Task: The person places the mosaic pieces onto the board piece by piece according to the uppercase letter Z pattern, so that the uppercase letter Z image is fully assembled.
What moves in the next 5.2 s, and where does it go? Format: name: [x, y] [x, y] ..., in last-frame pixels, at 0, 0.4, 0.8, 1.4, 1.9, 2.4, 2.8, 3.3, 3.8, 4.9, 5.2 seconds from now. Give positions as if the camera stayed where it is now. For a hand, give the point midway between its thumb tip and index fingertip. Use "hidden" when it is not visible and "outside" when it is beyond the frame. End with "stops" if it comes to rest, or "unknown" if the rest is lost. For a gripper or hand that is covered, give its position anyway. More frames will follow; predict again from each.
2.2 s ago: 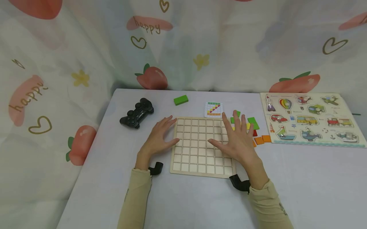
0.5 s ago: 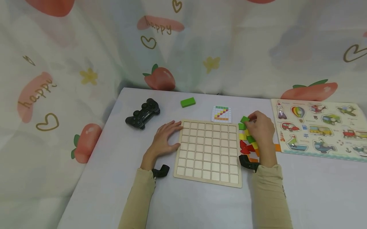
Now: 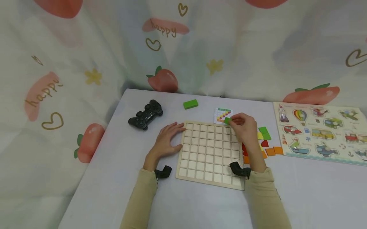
green square tile: [227, 120] [199, 126] stops
green square tile: [244, 129] [244, 129] [244, 129] [245, 129] [245, 128] [239, 124] [209, 129] [206, 128] stops
right hand: [236, 121] [208, 126] [204, 125] [244, 121] [250, 129] [247, 122] [217, 127] [213, 128] [210, 128] [268, 129] [265, 125]

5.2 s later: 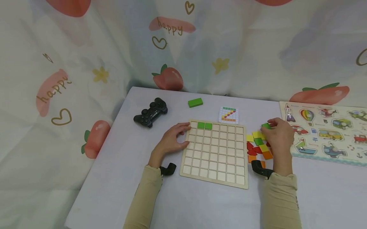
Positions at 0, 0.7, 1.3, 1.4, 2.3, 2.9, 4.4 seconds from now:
green square tile: [266, 126] [216, 127] stops
green square tile: [272, 136] [272, 136] [272, 136] [272, 136] [271, 134] [270, 131] [224, 128]
right hand: [270, 125] [221, 127] [223, 127] [225, 126] [277, 133] [275, 125] [247, 123]

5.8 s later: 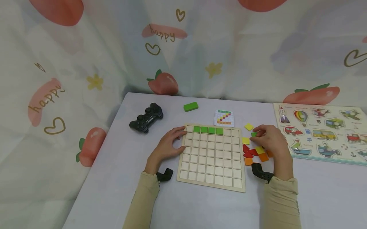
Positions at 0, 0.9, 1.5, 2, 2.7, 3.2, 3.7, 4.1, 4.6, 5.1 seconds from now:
green square tile: [254, 134] [258, 134] [229, 132] stops
yellow square tile: [249, 127] [249, 127] [249, 127] [249, 127] [250, 128] [243, 128] [218, 137] stops
yellow square tile: [263, 139] [263, 139] [263, 139] [263, 139] [263, 139] [263, 139] [263, 139] [263, 139] [262, 139] [254, 136]
right hand: [257, 136] [261, 136] [237, 131] [233, 130] [256, 128] [247, 129] [224, 138] [227, 138] [266, 140] [258, 137]

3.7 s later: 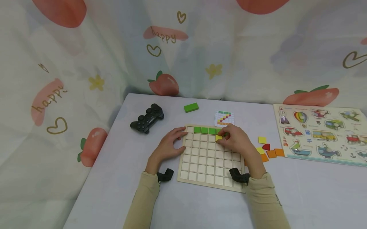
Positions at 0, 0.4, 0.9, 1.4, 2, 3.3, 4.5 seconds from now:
yellow square tile: [262, 140] [262, 140] [262, 139] [254, 136] [212, 144] stops
yellow square tile: [246, 141] [246, 141] [246, 141] [246, 141] [246, 141] [246, 141] [202, 151]
right hand: [224, 139] [227, 139] [266, 140] [258, 138] [218, 144] [252, 140] [210, 152]

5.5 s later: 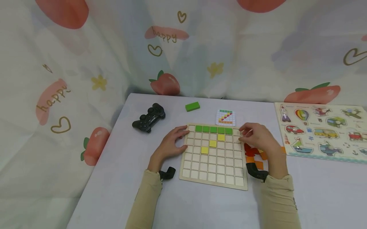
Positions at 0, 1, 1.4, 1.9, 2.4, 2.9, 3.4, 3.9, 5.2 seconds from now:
yellow square tile: hidden [259, 138] [257, 137] [209, 149] [196, 156] stops
red quarter-circle tile: [270, 144] [270, 144] [270, 144] [270, 144] [270, 144] [270, 144] [270, 144] [270, 144] [241, 138]
right hand: [244, 136] [262, 139] [262, 139] [217, 150] [202, 158] [202, 158] [242, 135] [276, 138] [248, 137]

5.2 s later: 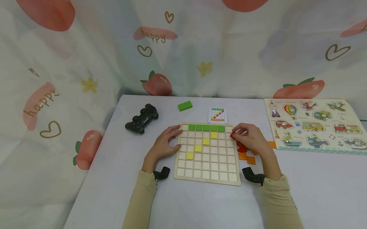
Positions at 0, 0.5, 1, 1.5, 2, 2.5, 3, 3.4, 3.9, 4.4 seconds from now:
red quarter-circle tile: [233, 135] [222, 136] [221, 135] [221, 135] [221, 135] [221, 135] [221, 135] [221, 135] hidden hidden
red quarter-circle tile: [239, 144] [239, 144] [239, 144] [240, 139] [243, 135] [241, 132] [235, 136] [230, 137] [214, 141] [213, 142]
right hand: [239, 134] [230, 132] [242, 129] [245, 138] [248, 138] [247, 137] [240, 135] [235, 135] [221, 139] [225, 136]

